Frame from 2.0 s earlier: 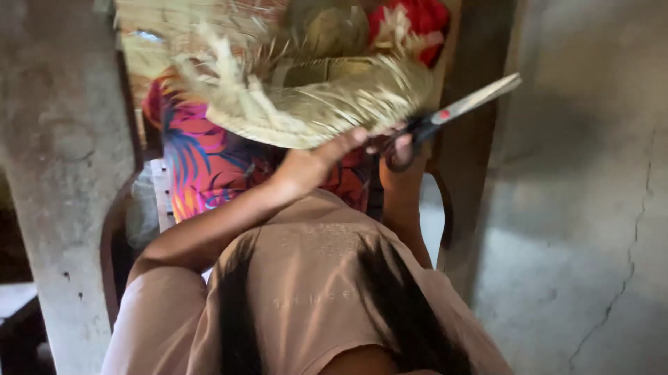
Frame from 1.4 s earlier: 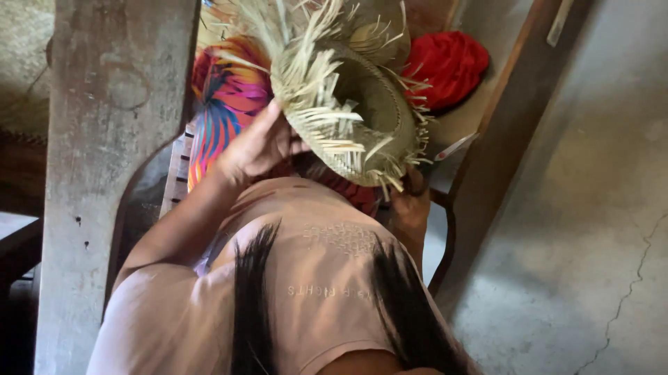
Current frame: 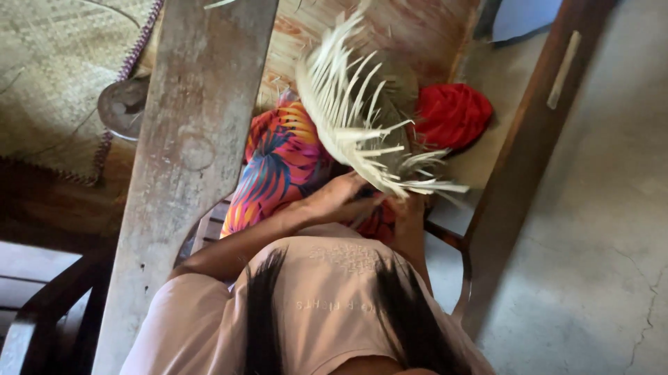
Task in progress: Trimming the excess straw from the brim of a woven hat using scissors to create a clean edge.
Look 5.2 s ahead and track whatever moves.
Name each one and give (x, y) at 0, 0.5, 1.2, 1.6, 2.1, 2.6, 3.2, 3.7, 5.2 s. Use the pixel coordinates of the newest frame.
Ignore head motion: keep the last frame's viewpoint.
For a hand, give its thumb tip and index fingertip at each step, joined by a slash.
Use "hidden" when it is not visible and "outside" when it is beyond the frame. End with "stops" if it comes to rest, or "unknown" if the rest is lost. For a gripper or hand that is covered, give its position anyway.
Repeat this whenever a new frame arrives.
woven straw hat: (360, 120) (354, 125) (385, 167) (389, 173) (381, 173) (376, 170) (380, 181) (381, 180) (390, 197)
black-handled scissors: hidden (435, 157) (458, 205) (477, 210) (440, 243) (435, 242) (436, 241) (437, 233) (449, 243)
left hand: (385, 199)/(392, 172) (338, 208)/(347, 172) (397, 215)/(393, 192) (395, 210)/(389, 199) (390, 208)/(388, 199) (384, 206)/(381, 202) (400, 215)/(396, 214) (382, 207)/(372, 221) (411, 225)/(409, 235)
right hand: (424, 178)/(414, 174) (423, 176)/(416, 165) (429, 202)/(423, 206) (436, 219)/(427, 215) (423, 257)/(448, 261) (430, 255)/(455, 270) (432, 252)/(460, 275) (429, 254)/(453, 257) (444, 254)/(469, 275)

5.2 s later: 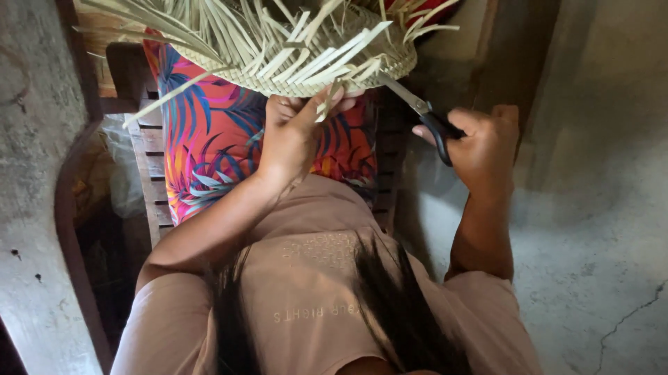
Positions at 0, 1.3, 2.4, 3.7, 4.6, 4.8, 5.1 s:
woven straw hat: (292, 44) (304, 53) (300, 55) (298, 53) (297, 53) (295, 49) (297, 48)
black-handled scissors: (422, 108) (426, 123) (421, 116) (426, 112) (418, 114) stops
left hand: (341, 83)/(344, 103) (359, 86)/(361, 111) (353, 91)/(358, 94) (346, 96)/(344, 127) (348, 91)/(349, 116) (338, 84)/(347, 108) (337, 91)/(348, 109)
right hand: (418, 127)/(457, 144) (462, 140)/(470, 165) (431, 132)/(466, 159) (479, 131)/(465, 150) (420, 132)/(459, 155) (415, 136)/(458, 154) (414, 130)/(457, 158)

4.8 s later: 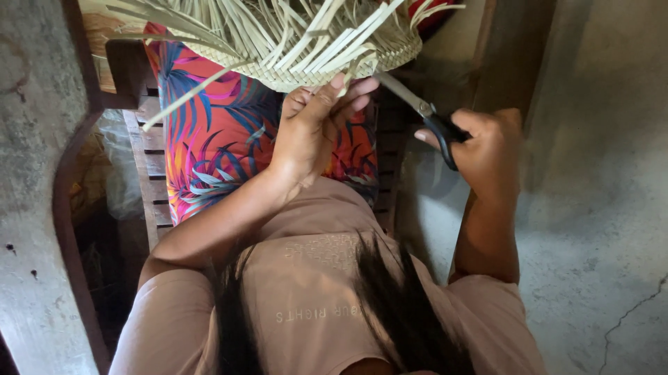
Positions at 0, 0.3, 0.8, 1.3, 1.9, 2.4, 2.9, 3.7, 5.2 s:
left hand: (343, 75)/(352, 99) (341, 83)/(352, 102) (345, 87)/(358, 105) (356, 87)/(363, 114) (352, 91)/(367, 96) (347, 89)/(361, 104) (347, 89)/(354, 115) (346, 90)/(353, 116) (346, 91)/(343, 115)
right hand: (418, 130)/(461, 147) (417, 124)/(460, 150) (425, 122)/(464, 152) (457, 124)/(463, 150) (445, 128)/(461, 153) (419, 128)/(462, 152) stops

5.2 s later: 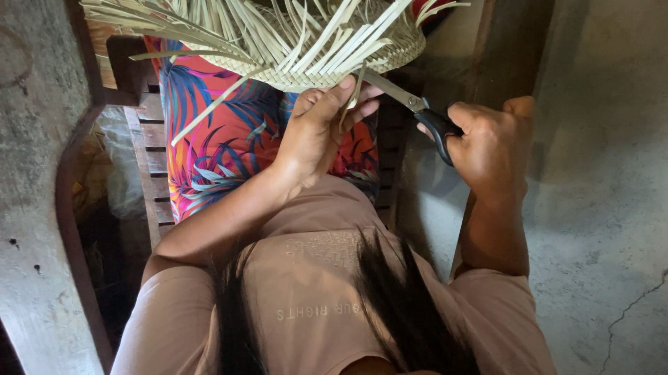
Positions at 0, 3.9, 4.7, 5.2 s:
woven straw hat: (306, 40) (286, 48) (292, 41) (316, 55)
black-handled scissors: (417, 104) (365, 90) (411, 114) (443, 95)
left hand: (348, 85)/(345, 110) (188, 41)/(195, 35) (294, 64)/(297, 55) (303, 96)/(312, 95)
right hand: (416, 120)/(464, 145) (362, 54)/(357, 60) (407, 129)/(412, 113) (393, 120)/(396, 121)

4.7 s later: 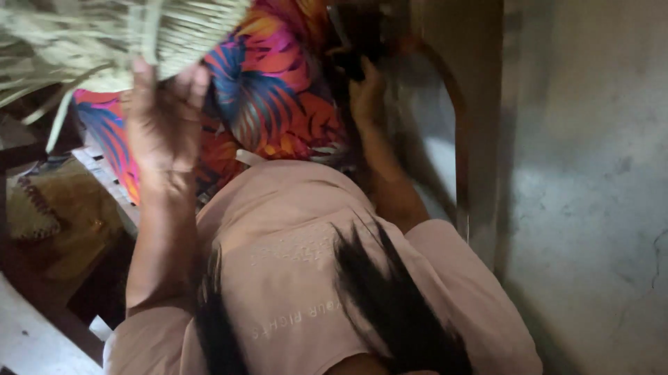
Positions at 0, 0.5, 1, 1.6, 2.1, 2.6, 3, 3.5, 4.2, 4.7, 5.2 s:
woven straw hat: (130, 40) (137, 52) (129, 68) (100, 87) (92, 95) (110, 94) (109, 95) (115, 97) (116, 96) (113, 100) (111, 101)
black-handled scissors: (353, 57) (362, 26) outside (317, 94) (315, 94) (314, 104) (312, 111) (307, 107) (287, 119) (306, 102) (320, 96)
left hand: (146, 66)/(151, 53) (153, 103)/(162, 98) (167, 111)/(164, 112) (165, 112)/(130, 172) (157, 121)/(122, 177) (171, 120)/(158, 163) (173, 119)/(155, 145) (176, 125)/(158, 160) (174, 122)/(172, 153) (180, 126)/(182, 118) (184, 130)/(183, 117)
right hand: (355, 77)/(354, 56) (334, 73)/(340, 71) outside (325, 127)/(344, 100) (319, 125)/(351, 105) (322, 136)/(355, 116) (320, 142)/(373, 134) (314, 133)/(362, 128) (296, 159)/(317, 142) (312, 132)/(361, 123) (326, 130)/(377, 120)

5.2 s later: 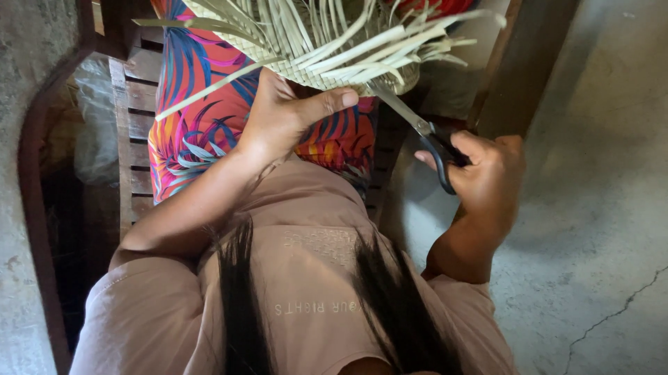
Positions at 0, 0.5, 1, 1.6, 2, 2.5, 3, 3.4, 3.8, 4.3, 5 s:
black-handled scissors: (424, 128) (424, 127) (433, 133) (428, 134) (424, 130) (426, 126) (426, 114) stops
left hand: (355, 97)/(355, 87) (360, 96)/(346, 109) (367, 101)/(355, 108) (375, 93)/(345, 123) (371, 96)/(343, 122) (367, 98)/(363, 98) (370, 92)/(364, 91) (363, 87)/(362, 69) (351, 83)/(353, 75) (370, 89)/(365, 73) (370, 93)/(367, 86)
right hand: (414, 157)/(460, 169) (414, 155)/(464, 174) (426, 155)/(459, 172) (423, 157)/(456, 169) (423, 152)/(458, 168) (417, 158)/(458, 161) (420, 144)/(472, 154) (419, 150)/(460, 158) (422, 145)/(453, 147) (425, 140)/(470, 156) (423, 137)/(475, 157)

